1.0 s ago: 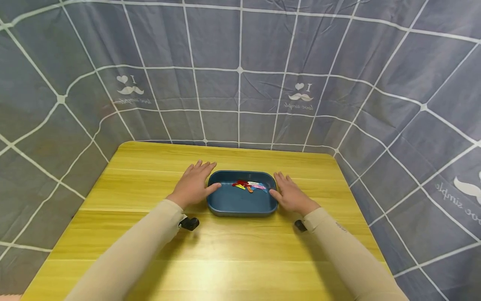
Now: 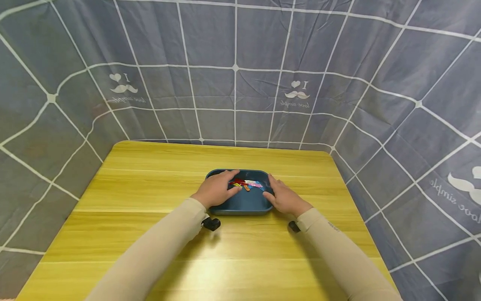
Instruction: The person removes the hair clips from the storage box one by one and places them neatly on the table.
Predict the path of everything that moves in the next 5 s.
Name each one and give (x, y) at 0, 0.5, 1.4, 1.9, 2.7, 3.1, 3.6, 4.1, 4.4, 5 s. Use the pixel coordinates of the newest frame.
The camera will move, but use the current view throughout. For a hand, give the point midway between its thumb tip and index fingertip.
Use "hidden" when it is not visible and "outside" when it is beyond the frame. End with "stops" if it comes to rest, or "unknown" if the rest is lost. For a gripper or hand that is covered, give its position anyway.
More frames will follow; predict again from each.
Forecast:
left hand: (238, 180) (240, 181) (243, 181) (243, 187) (244, 190) (242, 194) (239, 194) (243, 191) (242, 189) (241, 182)

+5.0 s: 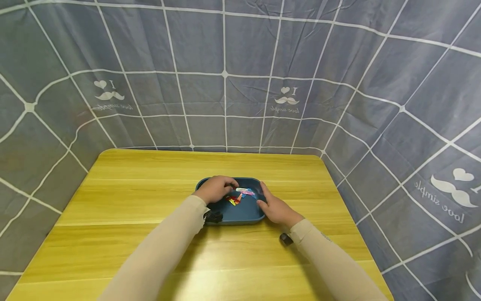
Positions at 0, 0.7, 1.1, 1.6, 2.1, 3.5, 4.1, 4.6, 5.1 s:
red hair clip: hidden (223, 177) (214, 173) (194, 171) hidden (181, 189) (184, 190) stops
left hand: (233, 188) (227, 178) (217, 175) (197, 174) (183, 172) (182, 191) stops

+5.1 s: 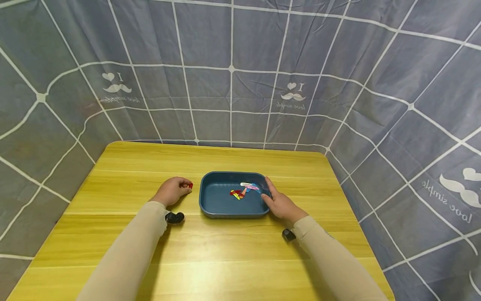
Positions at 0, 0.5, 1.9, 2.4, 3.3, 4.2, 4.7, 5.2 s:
left hand: (189, 188) (190, 187) (228, 171) (239, 179) (238, 194) (236, 197) stops

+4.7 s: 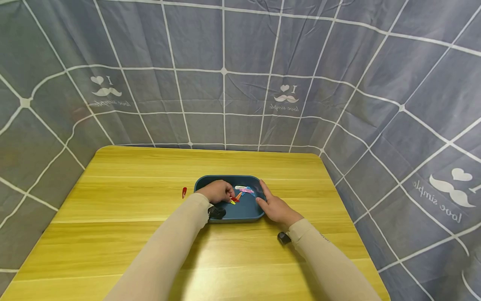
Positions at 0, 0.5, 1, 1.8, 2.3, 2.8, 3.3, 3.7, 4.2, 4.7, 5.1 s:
red hair clip: (232, 198) (233, 197) (234, 193) (223, 183) (215, 176) (200, 172) (184, 171) (171, 172) (168, 175) (171, 182) (175, 185)
left hand: (229, 201) (229, 200) (231, 195) (227, 183) (214, 177) (199, 168) (179, 169) (171, 170) (169, 174) (170, 182) (175, 187)

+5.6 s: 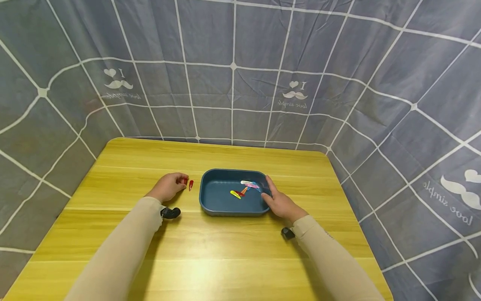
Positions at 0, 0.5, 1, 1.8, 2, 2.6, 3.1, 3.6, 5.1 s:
left hand: (184, 182) (184, 183) (185, 183) (185, 184) (186, 184) (182, 177) (191, 161) (219, 165) (242, 187)

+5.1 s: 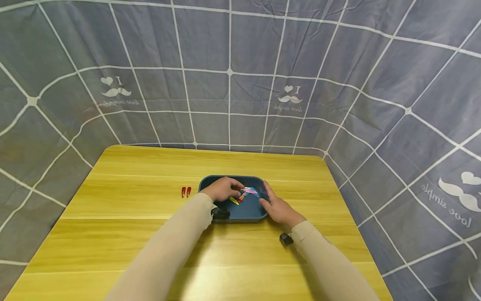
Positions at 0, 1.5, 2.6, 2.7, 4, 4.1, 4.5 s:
yellow hair clip: (234, 201) (237, 200) (238, 200) (239, 199) (215, 181) (212, 180) (196, 175)
left hand: (240, 192) (234, 203) (233, 201) (233, 200) (212, 180) (207, 179) (191, 176)

